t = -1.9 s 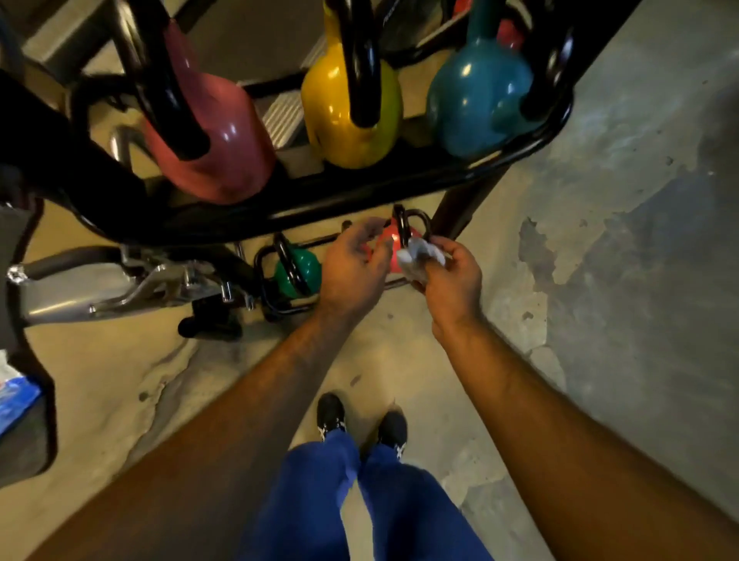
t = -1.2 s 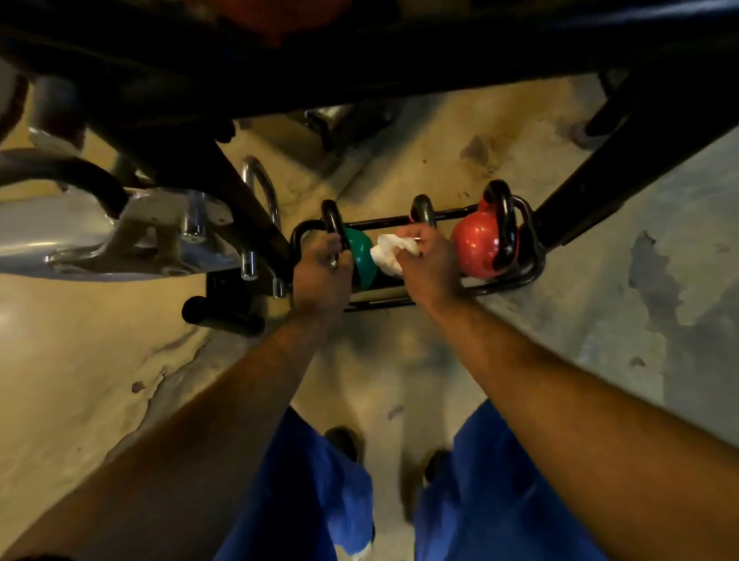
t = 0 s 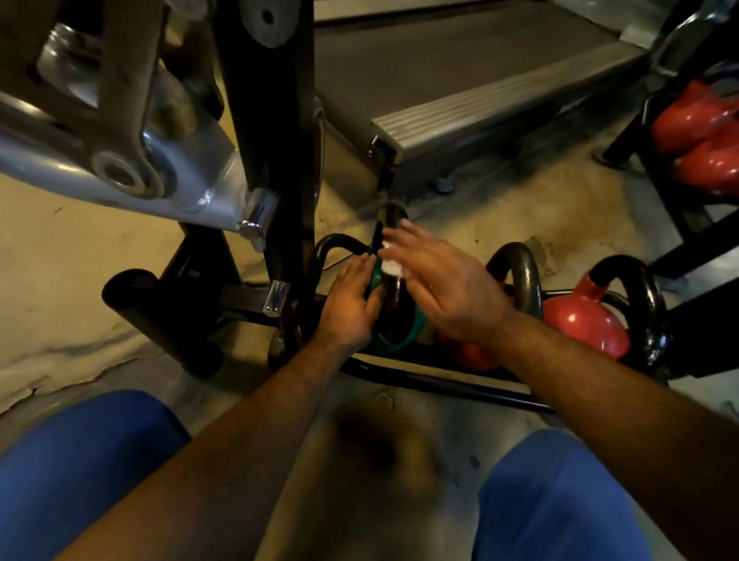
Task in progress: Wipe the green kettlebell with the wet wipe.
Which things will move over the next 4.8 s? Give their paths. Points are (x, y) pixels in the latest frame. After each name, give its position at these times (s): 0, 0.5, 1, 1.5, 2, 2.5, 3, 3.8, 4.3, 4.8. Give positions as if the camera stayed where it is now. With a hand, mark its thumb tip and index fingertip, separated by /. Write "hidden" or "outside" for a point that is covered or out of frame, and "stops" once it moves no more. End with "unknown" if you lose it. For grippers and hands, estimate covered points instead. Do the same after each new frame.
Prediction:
white wet wipe: (391, 265) (391, 277) (401, 274) (394, 311) (395, 292) (396, 283) (398, 277) hidden hidden (392, 246)
left hand: (386, 282)/(376, 261) (384, 281)/(374, 255) (389, 281)/(374, 252) (387, 285)/(373, 258) (391, 288)/(376, 263) (382, 290)/(375, 260) (403, 280)/(381, 258) (404, 279)/(388, 259) (399, 275)/(380, 248) (397, 278)/(377, 248)
right hand: (404, 272)/(383, 248) (397, 326)/(376, 318) (402, 300)/(393, 285) (401, 322)/(387, 303) (404, 297)/(390, 264) (397, 310)/(386, 275) (397, 269)/(393, 272) (366, 263)/(392, 237) (363, 249)/(392, 243) (383, 236)/(378, 233)

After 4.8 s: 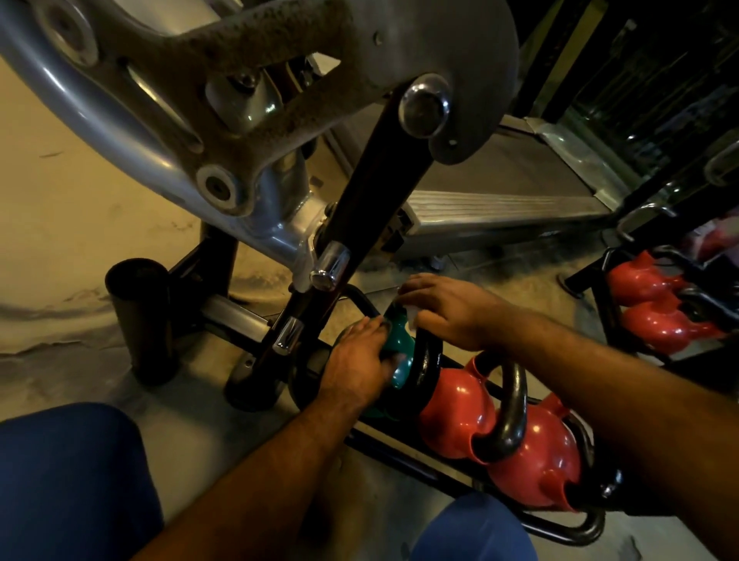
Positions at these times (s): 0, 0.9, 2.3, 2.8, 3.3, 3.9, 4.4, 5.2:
white wet wipe: (411, 318) (405, 362) (421, 384) (425, 329) (425, 291) (428, 303) (433, 291) (428, 287)
left hand: (403, 347)/(389, 312) (389, 351)/(382, 328) unknown
right hand: (410, 309)/(398, 301) (413, 382)/(383, 361) (405, 416)/(422, 361) (423, 344)/(434, 306) (429, 297)/(423, 280) (432, 304)/(417, 286) (441, 298)/(417, 282) (447, 294)/(426, 277)

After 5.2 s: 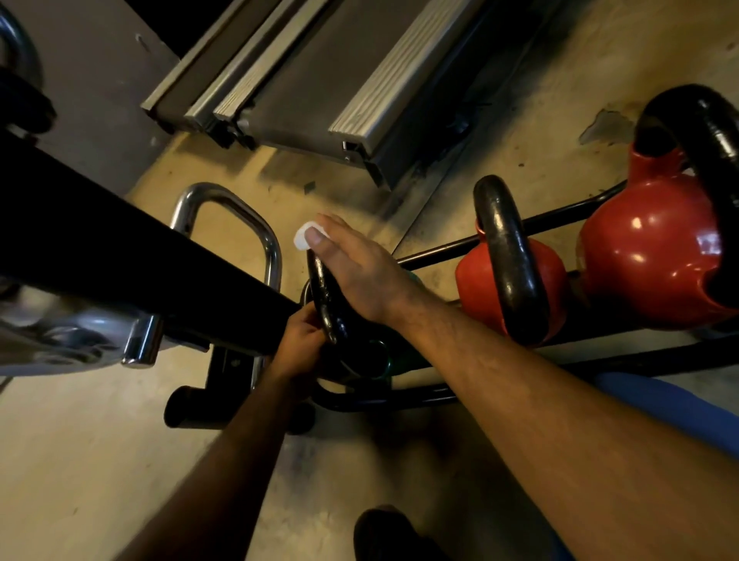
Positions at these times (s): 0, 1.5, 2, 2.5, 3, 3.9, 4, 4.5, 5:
white wet wipe: (308, 235) (352, 271) (377, 336) (361, 309) (348, 285) (349, 248) (348, 249) (348, 240) (338, 229)
left hand: (345, 317)/(351, 304) (357, 312)/(356, 297) (362, 311)/(358, 292) (371, 316)/(356, 292) (357, 315)/(357, 299) stops
right hand: (313, 228)/(315, 220) (348, 269)/(334, 272) (357, 249)/(338, 326) (374, 343)/(361, 346) (348, 226)/(317, 254) (346, 258)/(339, 260) (347, 251)/(338, 255) (349, 203)/(330, 243) (348, 208)/(323, 234)

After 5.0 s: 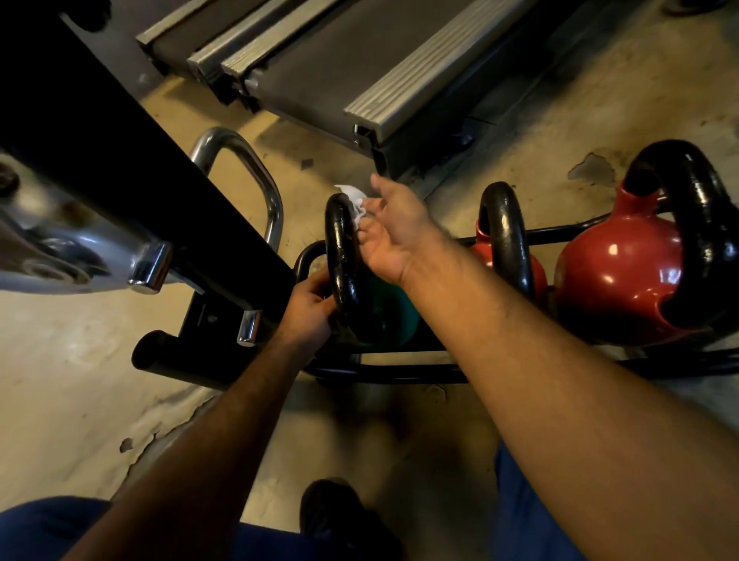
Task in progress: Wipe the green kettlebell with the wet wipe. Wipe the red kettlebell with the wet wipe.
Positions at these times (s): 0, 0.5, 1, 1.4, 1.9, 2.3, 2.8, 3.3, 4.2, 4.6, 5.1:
white wet wipe: (353, 201) (359, 215) (374, 288) (372, 282) (411, 282) (414, 333) (563, 282) (529, 215) (509, 202) (500, 264) hidden
left hand: (357, 286)/(358, 270) (354, 282)/(356, 270) (357, 288)/(359, 274) (359, 291)/(360, 275) (355, 286)/(357, 271) (354, 364)/(360, 348) (444, 316)/(463, 299) (475, 256)/(462, 241) (483, 257)/(483, 246) (483, 260)/(479, 245) (486, 260)/(478, 241)
right hand: (369, 183)/(337, 203) (379, 162)/(336, 216) (363, 238)/(342, 270) (363, 289)/(365, 321) (419, 283)/(406, 273) (435, 317)/(429, 305) (573, 280)/(559, 260) (559, 204)/(537, 207) (480, 275)/(481, 269) (497, 358)/(504, 336) (495, 314)/(493, 291)

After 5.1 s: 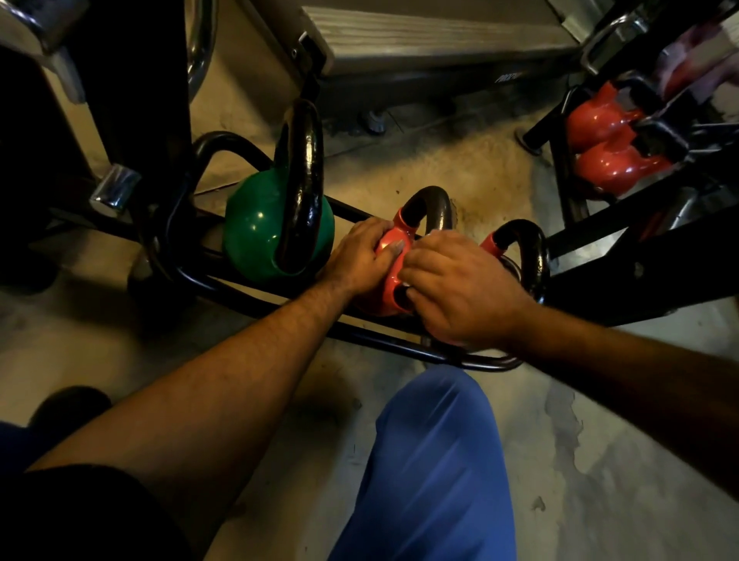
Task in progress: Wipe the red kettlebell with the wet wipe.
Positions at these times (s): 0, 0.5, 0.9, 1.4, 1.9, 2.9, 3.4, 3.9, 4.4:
white wet wipe: hidden hidden hidden hidden (411, 213) (417, 201) (443, 184) (457, 196) (470, 199)
left hand: (397, 244)/(392, 226) (402, 242)/(393, 225) (401, 238)/(394, 224) (399, 238)/(396, 221) (399, 239)/(395, 220) (399, 239)/(398, 221) (405, 236)/(406, 234) (407, 253)/(409, 238) (413, 254)/(417, 239)
right hand: (409, 291)/(405, 272) (412, 255)/(414, 246) (400, 229)/(411, 221) (398, 214)/(398, 223) (407, 198)/(400, 209) (433, 192)/(408, 194) (442, 214)/(431, 191) (445, 219)/(446, 192) (478, 213)/(453, 183)

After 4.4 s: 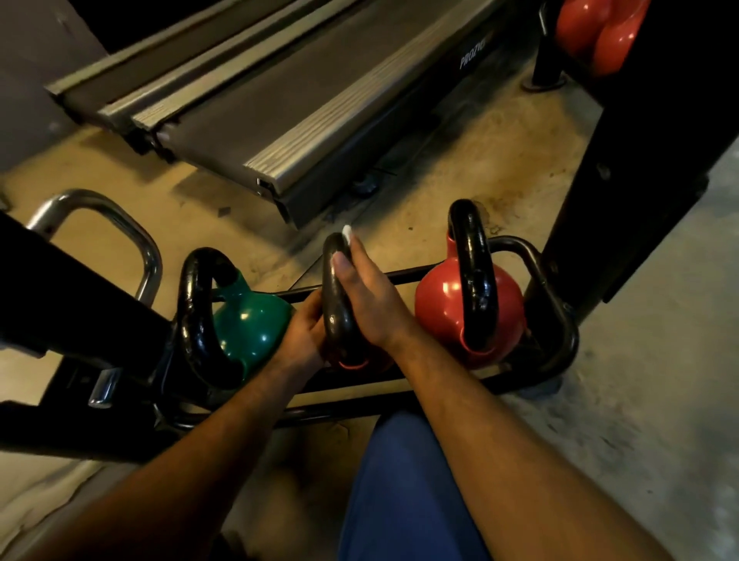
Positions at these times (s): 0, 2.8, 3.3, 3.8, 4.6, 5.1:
white wet wipe: (348, 234) (347, 327) (370, 337) (363, 329) (335, 326) (328, 268)
right hand: (328, 252)/(347, 223) (327, 326)/(348, 299) (366, 333)/(347, 322) (362, 303)/(340, 313) (367, 228)/(346, 296) (356, 200)/(368, 245)

